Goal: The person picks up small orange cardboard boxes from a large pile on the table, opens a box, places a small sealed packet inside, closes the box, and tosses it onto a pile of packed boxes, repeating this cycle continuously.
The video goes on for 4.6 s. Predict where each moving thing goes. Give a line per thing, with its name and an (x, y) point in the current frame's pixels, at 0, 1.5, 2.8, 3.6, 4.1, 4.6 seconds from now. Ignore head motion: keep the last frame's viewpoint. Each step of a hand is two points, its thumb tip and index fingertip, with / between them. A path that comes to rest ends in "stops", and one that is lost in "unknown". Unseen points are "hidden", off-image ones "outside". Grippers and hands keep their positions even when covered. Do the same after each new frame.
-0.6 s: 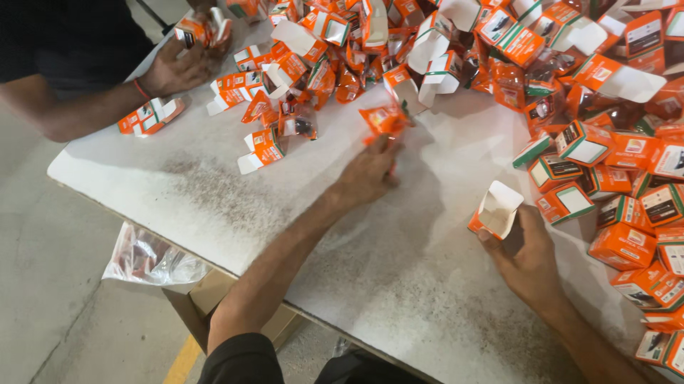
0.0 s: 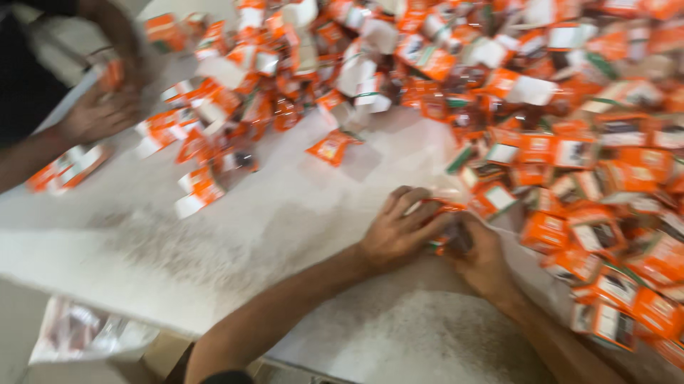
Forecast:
small orange cardboard box: (453, 235) (426, 227) (434, 231) (606, 145) (623, 137) (623, 137)
small orange cardboard box: (335, 109) (335, 109) (335, 109) (335, 109) (333, 108) (442, 246)
left hand: (436, 240)/(454, 217) (420, 216)/(424, 216) (428, 243)/(430, 229) (388, 202)/(389, 176) (343, 124)/(325, 113) (418, 225)/(435, 208)
right hand: (444, 247)/(445, 223) (426, 248)/(433, 220) (426, 249)/(452, 223) (495, 203)/(571, 173) (419, 251)/(432, 206) (425, 260)/(439, 208)

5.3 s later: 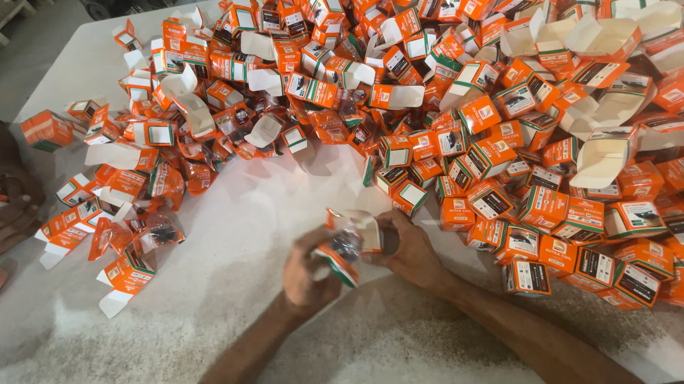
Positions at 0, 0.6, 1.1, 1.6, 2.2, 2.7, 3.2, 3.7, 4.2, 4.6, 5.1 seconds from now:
small orange sealed packet: (340, 245) (359, 232) (359, 234) hidden hidden hidden hidden hidden hidden hidden hidden
small orange cardboard box: (364, 233) (366, 235) (366, 235) (360, 235) (366, 237) (368, 235) (367, 236) (365, 235) (373, 216) (438, 159) (423, 176)
small orange cardboard box: (296, 141) (296, 141) (296, 141) (296, 141) (296, 141) (296, 141) (296, 141) (296, 141) (296, 141) (296, 141) (354, 232)
left hand: (343, 255)/(330, 244) (372, 250)/(371, 230) (367, 232)/(353, 215) (358, 233)/(359, 224) (363, 246)/(366, 223) (363, 251)/(364, 239) (360, 256)/(365, 244) (362, 254)/(358, 239) (365, 253)/(352, 228) (334, 203)/(322, 184) (341, 215)/(350, 201)
right hand: (367, 259)/(377, 220) (368, 258)/(371, 225) (370, 258)/(371, 215) (369, 258)/(361, 226) (369, 254)/(379, 226) (369, 257)/(384, 223) (372, 256)/(376, 246) (371, 255)/(370, 238) (394, 228)/(378, 207) (375, 247)/(364, 217) (366, 254)/(376, 200)

